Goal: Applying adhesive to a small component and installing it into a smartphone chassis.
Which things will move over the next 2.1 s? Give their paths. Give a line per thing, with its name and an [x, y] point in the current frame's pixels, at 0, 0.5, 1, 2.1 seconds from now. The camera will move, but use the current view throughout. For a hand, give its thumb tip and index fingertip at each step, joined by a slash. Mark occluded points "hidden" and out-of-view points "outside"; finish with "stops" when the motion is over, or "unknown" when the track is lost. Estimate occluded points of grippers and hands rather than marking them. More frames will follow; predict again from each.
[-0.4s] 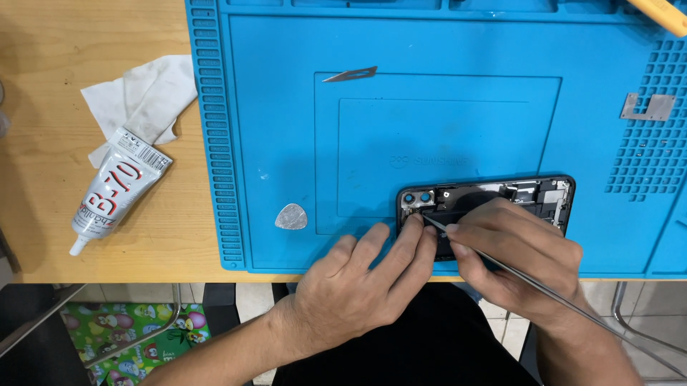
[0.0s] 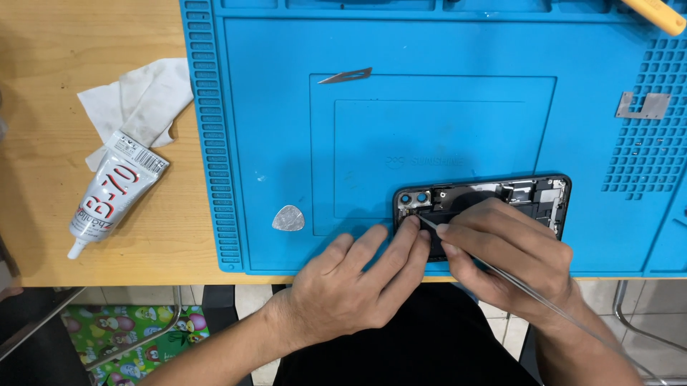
metal tweezers: [521, 283] [517, 281] [568, 271] [469, 107]
opened smartphone chassis: [482, 218] [482, 218] [482, 218] [431, 246]
left hand: [418, 263]/[424, 238] [408, 254]/[420, 230] [405, 256]/[416, 236] [375, 278]/[369, 210]
right hand: [443, 241]/[441, 236] [445, 243]/[444, 237] [497, 237]/[494, 216] [462, 116]/[445, 86]

